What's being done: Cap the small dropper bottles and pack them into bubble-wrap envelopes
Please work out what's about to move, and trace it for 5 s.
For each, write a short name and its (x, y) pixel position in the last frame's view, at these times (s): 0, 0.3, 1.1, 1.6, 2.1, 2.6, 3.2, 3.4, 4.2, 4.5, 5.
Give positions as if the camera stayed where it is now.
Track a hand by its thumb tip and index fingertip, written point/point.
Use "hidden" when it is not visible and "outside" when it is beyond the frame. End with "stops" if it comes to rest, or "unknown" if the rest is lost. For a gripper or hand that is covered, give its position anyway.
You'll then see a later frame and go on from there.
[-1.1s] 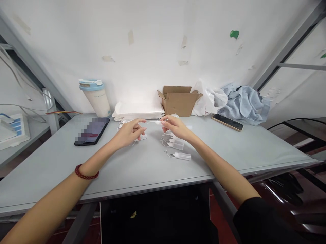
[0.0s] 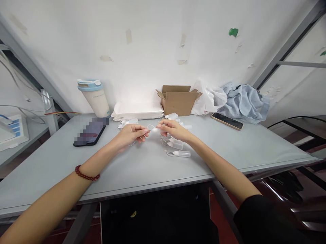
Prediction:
small translucent dropper bottle: (159, 128) (159, 130) (159, 132) (150, 128) (131, 122) (132, 123) hidden hidden hidden hidden hidden
small translucent dropper bottle: (182, 154) (182, 154) (182, 154) (182, 154) (182, 154) (179, 153) (162, 139) (160, 140) (160, 134) stops
left hand: (150, 130)/(148, 135) (151, 131)/(149, 136) (152, 131)/(151, 138) (142, 128)/(138, 134) (126, 127)/(122, 132) (125, 126)/(122, 133) (151, 131)/(149, 136) (151, 133)/(147, 139) stops
right hand: (158, 126)/(159, 131) (157, 127)/(158, 132) (157, 126)/(159, 132) (160, 130)/(162, 132) (182, 155)/(182, 152) (179, 156)/(182, 152) (162, 143)/(162, 141) (160, 144)/(161, 141) (158, 137)/(159, 134) stops

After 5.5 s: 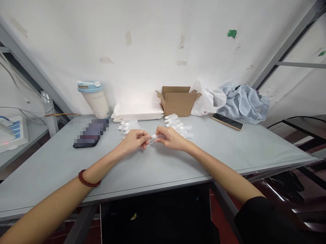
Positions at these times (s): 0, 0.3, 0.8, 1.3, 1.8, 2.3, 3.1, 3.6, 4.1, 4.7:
small translucent dropper bottle: (158, 137) (158, 135) (158, 137) (145, 131) (132, 127) (133, 128) hidden hidden hidden hidden
small translucent dropper bottle: hidden hidden hidden hidden hidden (173, 123) (165, 122) (159, 127) stops
left hand: (152, 137)/(151, 142) (152, 134)/(150, 140) (151, 137)/(147, 141) (135, 132)/(132, 136) (126, 133)/(121, 138) (129, 130)/(123, 137) (146, 132)/(147, 133) (151, 136)/(149, 139) stops
right hand: (156, 141)/(159, 138) (156, 139)/(160, 136) (155, 141)/(157, 138) (156, 133)/(157, 129) (175, 120)/(170, 119) (175, 121)/(171, 117) (166, 119)/(164, 120) (161, 123)/(159, 124) stops

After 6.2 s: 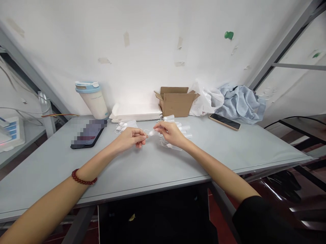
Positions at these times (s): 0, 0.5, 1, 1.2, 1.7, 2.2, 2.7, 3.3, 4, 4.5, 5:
small translucent dropper bottle: (155, 132) (155, 132) (155, 132) (155, 133) (140, 125) (137, 135) (137, 136) hidden hidden hidden hidden
small translucent dropper bottle: hidden hidden hidden hidden hidden hidden (175, 131) (171, 129) (160, 136) stops
left hand: (149, 138)/(148, 140) (149, 136)/(148, 139) (149, 136)/(147, 140) (150, 138)/(147, 141) (134, 129)/(129, 134) (128, 139)/(122, 145) (131, 131)/(125, 140) (146, 134)/(141, 141) (151, 133)/(147, 141) (153, 134)/(151, 140) (152, 133)/(150, 140)
right hand: (158, 128)/(154, 131) (156, 129)/(154, 131) (157, 128)/(154, 131) (156, 130)/(154, 132) (163, 121)/(162, 122) (168, 121)/(166, 121) (172, 132)/(173, 134) (166, 127)/(166, 130) (155, 133)/(157, 137) (154, 130)/(154, 135) (153, 131)/(153, 135)

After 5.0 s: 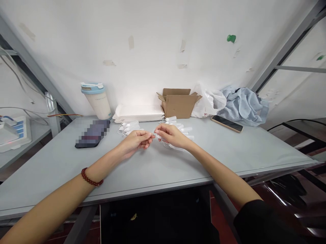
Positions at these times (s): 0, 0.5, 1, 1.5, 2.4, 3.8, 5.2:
small translucent dropper bottle: (160, 136) (160, 137) (159, 136) (157, 131) (157, 130) (145, 148) hidden
left hand: (155, 134)/(153, 140) (155, 135)/(150, 142) (155, 134)/(151, 142) (150, 128)/(147, 135) (148, 127)/(149, 131) (137, 147)/(130, 151) (152, 138)/(155, 129)
right hand: (156, 131)/(156, 135) (155, 132)/(156, 135) (155, 132)/(155, 133) (155, 130)/(155, 133) (156, 132)/(156, 133) (151, 147)/(149, 143) (163, 143)/(171, 142)

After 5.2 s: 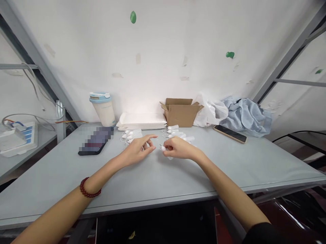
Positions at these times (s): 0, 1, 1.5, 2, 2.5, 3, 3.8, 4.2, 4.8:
small translucent dropper bottle: (168, 148) (161, 144) (160, 145) (160, 146) (160, 145) (160, 148) (130, 127) hidden hidden
left hand: (155, 147)/(158, 139) (155, 139)/(153, 143) (154, 139)/(153, 143) (154, 142)/(154, 147) (155, 141)/(154, 147) (155, 145)/(153, 151) (123, 127)/(123, 130) unknown
right hand: (166, 153)/(174, 152) (158, 145)/(162, 151) (157, 146)/(160, 150) (155, 147)/(158, 150) (157, 146)/(157, 147) (156, 150)/(158, 150) (170, 136)/(168, 135) (175, 134)/(172, 134) (176, 137)/(172, 134)

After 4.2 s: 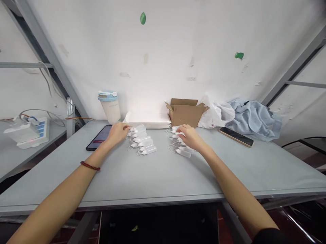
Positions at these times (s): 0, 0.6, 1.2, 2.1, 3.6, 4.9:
small translucent dropper bottle: hidden hidden (178, 139) (166, 139) (164, 141) (161, 144)
right hand: (179, 134)/(177, 133) (180, 137)/(176, 134) (177, 139)/(173, 137) (163, 140)/(160, 139) (163, 142)/(160, 142) (161, 145)/(158, 145)

